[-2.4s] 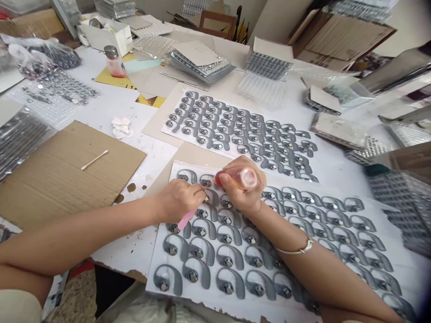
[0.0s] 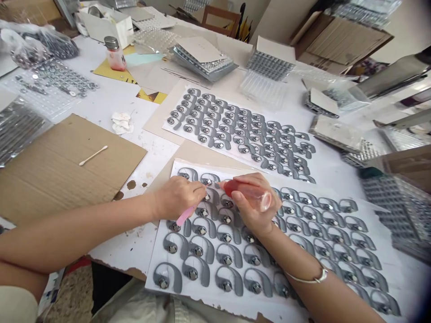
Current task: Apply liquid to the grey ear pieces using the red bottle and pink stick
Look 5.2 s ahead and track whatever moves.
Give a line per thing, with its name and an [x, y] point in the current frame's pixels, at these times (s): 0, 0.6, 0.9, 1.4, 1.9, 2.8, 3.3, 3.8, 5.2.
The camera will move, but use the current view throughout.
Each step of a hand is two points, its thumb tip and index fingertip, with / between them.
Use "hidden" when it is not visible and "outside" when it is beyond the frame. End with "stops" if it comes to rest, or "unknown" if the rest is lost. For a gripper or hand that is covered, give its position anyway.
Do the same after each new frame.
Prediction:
red squeeze bottle: [245, 193] [242, 195] [242, 196] [242, 197] [245, 199] [242, 199] [241, 199] [240, 199] [277, 173]
pink stick: [189, 211] [189, 211] [189, 212] [190, 209] [190, 205] [188, 191] [185, 185] [186, 183] [185, 197]
left hand: [200, 195]/[199, 197] [201, 196]/[197, 198] [202, 196]/[197, 198] [201, 195]/[199, 195] [201, 193]/[201, 194] [200, 189]/[202, 192] [200, 186]/[201, 189] [200, 186]/[202, 187] [197, 192]/[199, 194]
right hand: [231, 190]/[237, 179] [226, 192]/[232, 182] [227, 192]/[232, 184] [227, 193]/[231, 186] [229, 196]/[235, 186] [227, 195]/[232, 188] [228, 195]/[231, 188] [227, 195]/[230, 187] [285, 162]/[264, 166]

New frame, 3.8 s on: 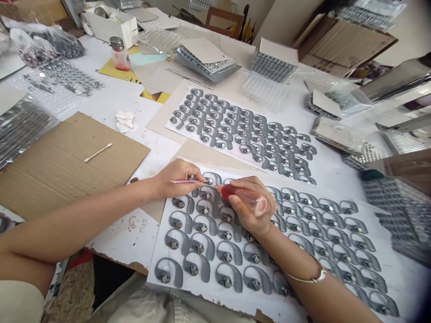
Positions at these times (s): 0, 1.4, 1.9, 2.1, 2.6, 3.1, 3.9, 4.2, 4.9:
red squeeze bottle: [242, 196] [278, 172] [283, 162] [296, 168] [274, 197] [264, 197] [252, 189] [261, 192] [237, 196]
pink stick: [188, 181] [187, 195] [186, 184] [184, 212] [184, 223] [184, 223] [183, 231] [183, 230] [186, 238]
left hand: [202, 184]/[204, 185] [199, 190]/[201, 192] [202, 185]/[203, 185] [202, 202]/[205, 202] [197, 206]/[195, 208] [195, 206]/[195, 208] [197, 209]/[196, 212] stops
right hand: [228, 193]/[231, 185] [287, 161]/[265, 166] [311, 142]/[273, 157] [338, 151]/[284, 163] [272, 186]/[265, 178] [261, 190]/[257, 186] [264, 176]/[249, 184] [260, 184]/[257, 176] [226, 190]/[230, 189]

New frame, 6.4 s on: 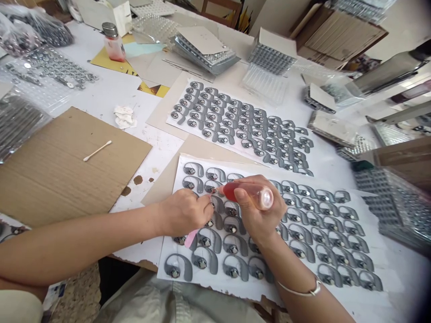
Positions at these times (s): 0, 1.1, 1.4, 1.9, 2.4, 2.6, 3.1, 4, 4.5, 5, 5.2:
red squeeze bottle: [246, 193] [250, 196] [255, 199] [251, 198] [251, 200] [251, 201] [251, 201] [263, 205] [257, 209] stops
pink stick: [193, 233] [191, 230] [190, 229] [190, 229] [191, 226] [192, 221] [190, 208] [188, 196] stops
left hand: [204, 207]/[204, 208] [204, 206]/[202, 209] [206, 210]/[202, 207] [202, 207]/[201, 207] [205, 208]/[198, 208] [203, 203]/[202, 204] [205, 199]/[208, 202] [204, 197]/[207, 199] stops
right hand: [236, 187]/[236, 188] [238, 191]/[240, 192] [243, 192]/[249, 190] [239, 191]/[242, 192] [239, 193]/[242, 193] [238, 194]/[243, 194] [235, 194]/[241, 194] [258, 204]/[260, 193] [251, 205]/[252, 199] [247, 204]/[250, 199] [246, 205]/[249, 199]

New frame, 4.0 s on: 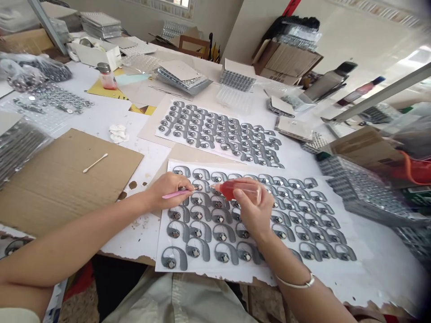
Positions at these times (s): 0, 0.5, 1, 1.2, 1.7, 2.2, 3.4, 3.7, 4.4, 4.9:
red squeeze bottle: [238, 191] [233, 194] [233, 195] [232, 196] [231, 196] [230, 196] [224, 202] [225, 203] [288, 182] [305, 185]
pink stick: [178, 194] [177, 192] [177, 192] [177, 192] [177, 191] [177, 190] [177, 190] [177, 190] [174, 193] [175, 215]
left hand: [192, 193]/[194, 194] [192, 193]/[194, 192] [192, 192]/[194, 192] [192, 192]/[194, 193] [191, 192]/[194, 192] [191, 191]/[193, 192] [191, 191]/[193, 191] [191, 191]/[193, 191] [190, 192]/[193, 192] [194, 213]/[196, 214]
right hand: [233, 190]/[236, 183] [228, 192]/[230, 188] [225, 192]/[228, 188] [225, 193]/[227, 188] [224, 194]/[227, 190] [224, 194]/[227, 190] [214, 203]/[219, 192] [216, 204]/[220, 193] [301, 176]/[275, 175] [325, 178]/[289, 178]

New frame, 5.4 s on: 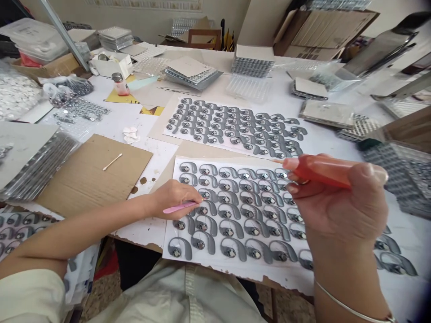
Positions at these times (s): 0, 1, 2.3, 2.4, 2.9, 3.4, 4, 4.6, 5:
red squeeze bottle: [333, 172] [243, 180] [222, 191] [222, 191] [222, 191] [223, 190] [225, 190] [226, 191] [231, 193]
pink stick: [182, 206] [181, 214] [182, 234] [182, 234] [182, 234] [182, 232] stops
right hand: [358, 164]/[312, 165] [257, 164]/[232, 174] [211, 185]/[218, 184] [211, 185]/[218, 185] [212, 186]/[217, 185] [213, 184]/[218, 186] [215, 183]/[220, 185] [215, 185]/[220, 187] [220, 187]/[226, 187]

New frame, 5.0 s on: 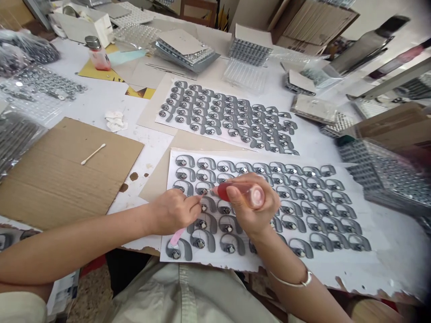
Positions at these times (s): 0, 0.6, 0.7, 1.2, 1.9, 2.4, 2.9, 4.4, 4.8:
red squeeze bottle: [239, 193] [240, 193] [240, 193] [239, 194] [237, 197] [237, 198] [235, 199] [232, 202] [232, 201]
pink stick: [180, 232] [180, 231] [180, 231] [180, 231] [181, 223] [179, 211] [177, 201] [176, 197] [176, 196]
right hand: [227, 186]/[234, 186] [226, 185]/[233, 186] [226, 185]/[233, 186] [225, 187]/[234, 187] [224, 190]/[234, 189] [224, 190]/[231, 192] [223, 193]/[230, 194] [221, 197]/[228, 192] [221, 196]/[228, 192]

